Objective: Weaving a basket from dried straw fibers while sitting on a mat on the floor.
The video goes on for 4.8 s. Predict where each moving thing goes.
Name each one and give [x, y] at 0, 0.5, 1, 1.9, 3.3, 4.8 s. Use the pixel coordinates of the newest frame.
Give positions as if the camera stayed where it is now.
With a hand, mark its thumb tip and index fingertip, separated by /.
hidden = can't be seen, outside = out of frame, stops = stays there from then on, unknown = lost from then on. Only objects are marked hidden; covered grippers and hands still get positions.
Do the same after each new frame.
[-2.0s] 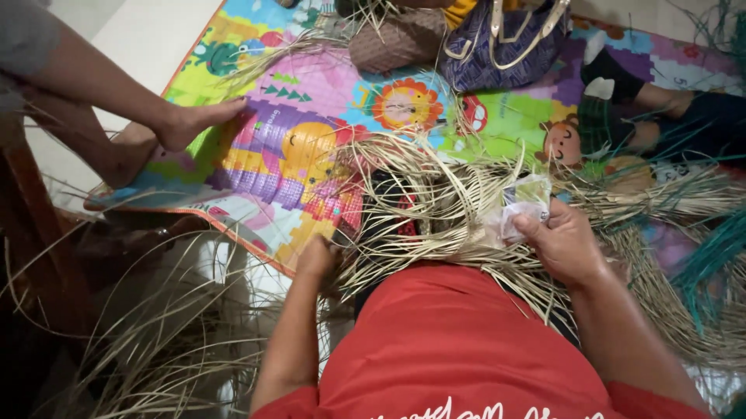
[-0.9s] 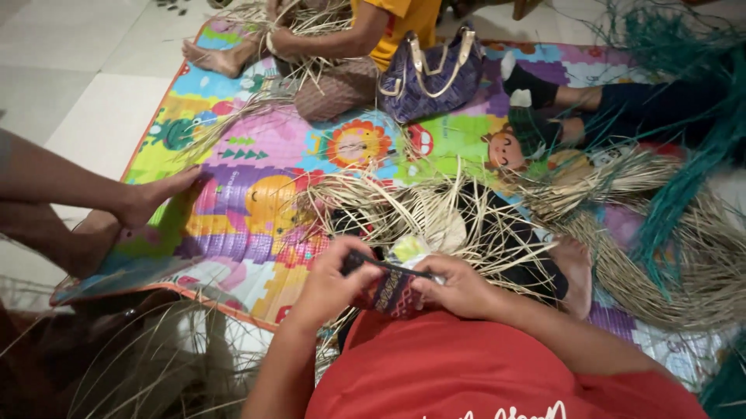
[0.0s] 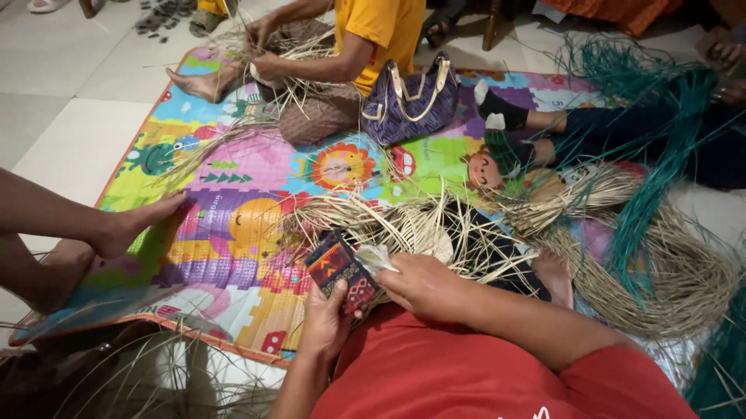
small clear plastic packet: [374, 258] [377, 225] [358, 252] [358, 258] [369, 273] hidden
left hand: [344, 281]/[341, 269] [354, 288]/[353, 273] [359, 288]/[306, 253] [354, 286]/[317, 253] [367, 299]/[320, 255] [375, 299]/[322, 260]
right hand: [384, 288]/[382, 276] [375, 255]/[374, 248] [371, 283]/[370, 271] [371, 288]/[354, 275] [381, 302]/[370, 293] [379, 288]/[379, 288]

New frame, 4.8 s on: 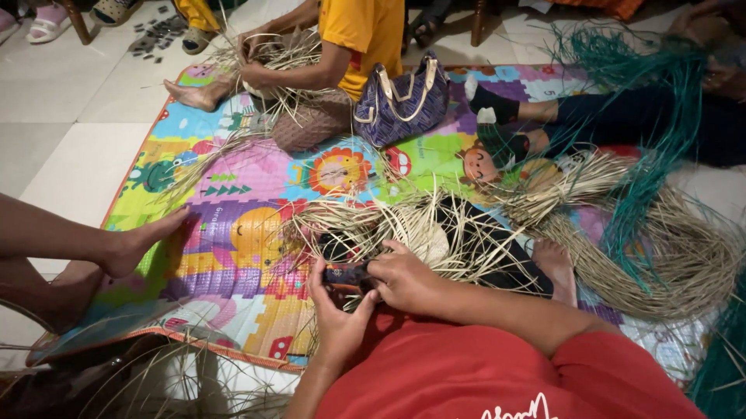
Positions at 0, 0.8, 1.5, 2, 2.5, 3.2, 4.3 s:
dark patterned zip pouch: [347, 280] [348, 285] [352, 301] [333, 297] stops
left hand: [374, 294]/[320, 259] [343, 293]/[337, 275] [361, 308]/[359, 294] [334, 293]/[337, 281] [346, 298]/[344, 287] [350, 303]/[348, 293] [344, 305]/[343, 289]
right hand: [378, 283]/[377, 283] [374, 281]/[374, 282] [381, 300]/[379, 307] [367, 303]/[360, 287] [368, 298]/[365, 294] [367, 303]/[363, 292] [370, 298]/[371, 293]

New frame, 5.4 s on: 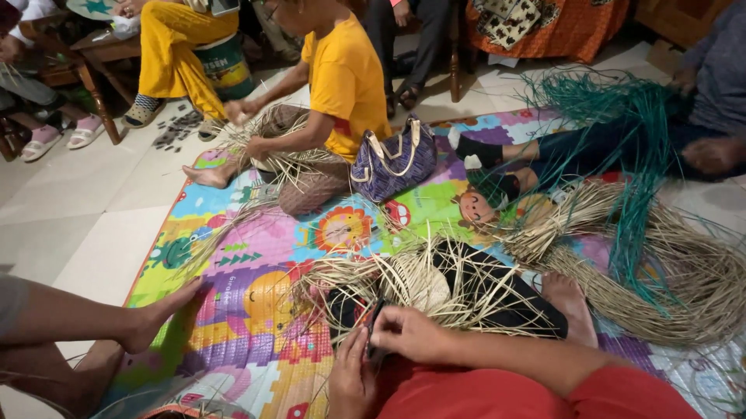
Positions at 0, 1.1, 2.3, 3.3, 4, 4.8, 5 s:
dark patterned zip pouch: [373, 329] [361, 360] [370, 357] [381, 370] [372, 352] stops
left hand: [371, 358]/[366, 331] [353, 367]/[356, 351] [348, 362]/[349, 350] [360, 359]/[364, 350] [364, 356]/[362, 339] [360, 349]/[368, 344] [356, 347]/[364, 344]
right hand: [378, 340]/[380, 337] [380, 344]/[377, 343] [390, 337]/[384, 334] [391, 342]/[391, 344] [384, 346]/[382, 344] [375, 354]/[383, 351] [375, 355]/[378, 351]

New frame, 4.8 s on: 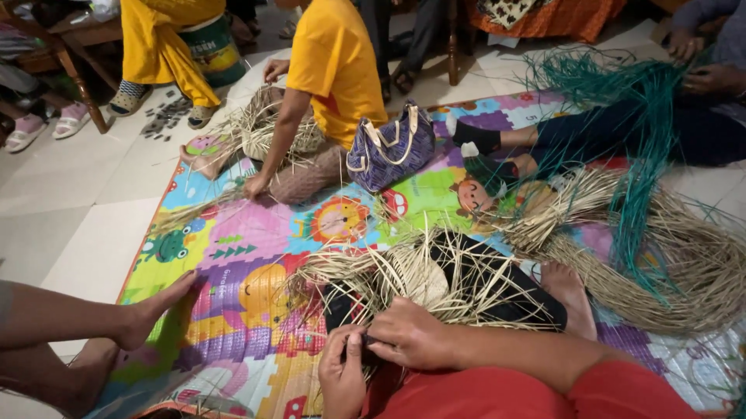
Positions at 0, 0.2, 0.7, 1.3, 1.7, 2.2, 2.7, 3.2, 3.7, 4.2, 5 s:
dark patterned zip pouch: [366, 343] [364, 342] [356, 338] [282, 344] hidden hidden hidden hidden hidden hidden hidden
left hand: [357, 339]/[365, 334] [353, 337]/[361, 333] [318, 341]/[330, 335] [278, 359]/[275, 366] [303, 366]/[300, 371] [304, 348]/[303, 352] [387, 322]/[389, 316] [426, 300]/[423, 289] [415, 297]/[417, 287] [396, 293]/[383, 294] [405, 316]/[390, 291]
right hand: [372, 344]/[380, 342] [372, 346]/[375, 341] [380, 336]/[375, 332] [453, 262]/[442, 255] [556, 241]/[547, 237] [557, 237]/[547, 238] [444, 275]/[433, 269] [433, 290]/[433, 282] [435, 292]/[436, 287] [430, 296]/[433, 291] [421, 290]/[423, 285]

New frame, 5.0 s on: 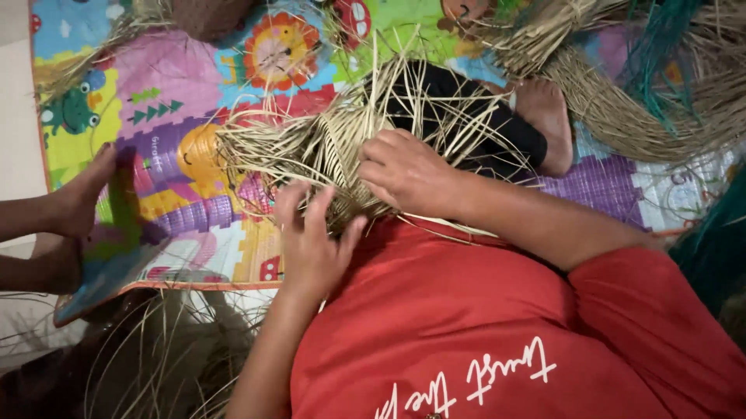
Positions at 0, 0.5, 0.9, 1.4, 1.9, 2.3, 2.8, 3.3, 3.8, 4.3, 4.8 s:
left hand: [347, 214]/[319, 192] [349, 191]/[335, 167] [347, 191]/[335, 170] [351, 190]/[340, 169] [349, 188]/[341, 171] [351, 193]/[350, 183] [355, 192]/[351, 178] [352, 194]/[349, 183] [353, 195]/[349, 188] [353, 193]/[351, 189] [347, 188]/[340, 179]
right hand: [361, 179]/[364, 172] [382, 155]/[388, 153] [601, 23]/[602, 26] [377, 171]/[364, 160] [373, 167]/[355, 153] [384, 167]/[390, 164] [546, 85]/[548, 110] [409, 184]/[391, 190] [360, 178]/[364, 171] [361, 177]/[367, 171] [315, 173]/[318, 165]

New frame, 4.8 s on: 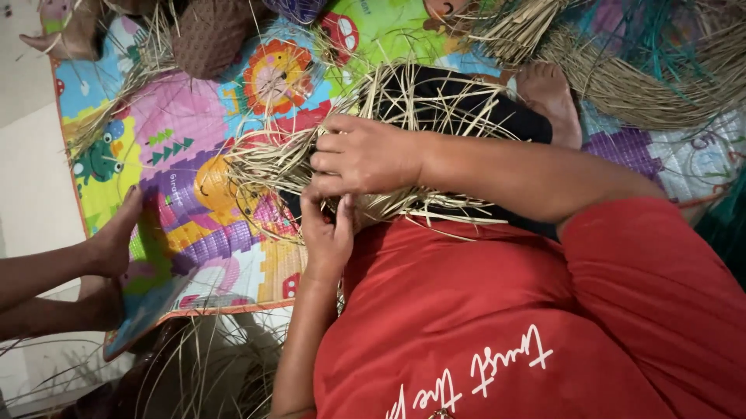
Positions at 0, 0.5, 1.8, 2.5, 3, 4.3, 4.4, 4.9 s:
left hand: [350, 197]/[343, 189] [347, 199]/[344, 195] [350, 197]/[340, 191] [350, 197]/[342, 194] [354, 197]/[343, 194] [361, 205]/[354, 194] [363, 206]/[356, 198] [364, 211]/[355, 203]
right hand: [314, 186]/[317, 178] [333, 192]/[331, 197] [454, 96]/[453, 101] [359, 195]/[363, 181] [361, 191]/[363, 184] [519, 130]/[510, 110] [481, 153]/[463, 132] [385, 194]/[377, 187]

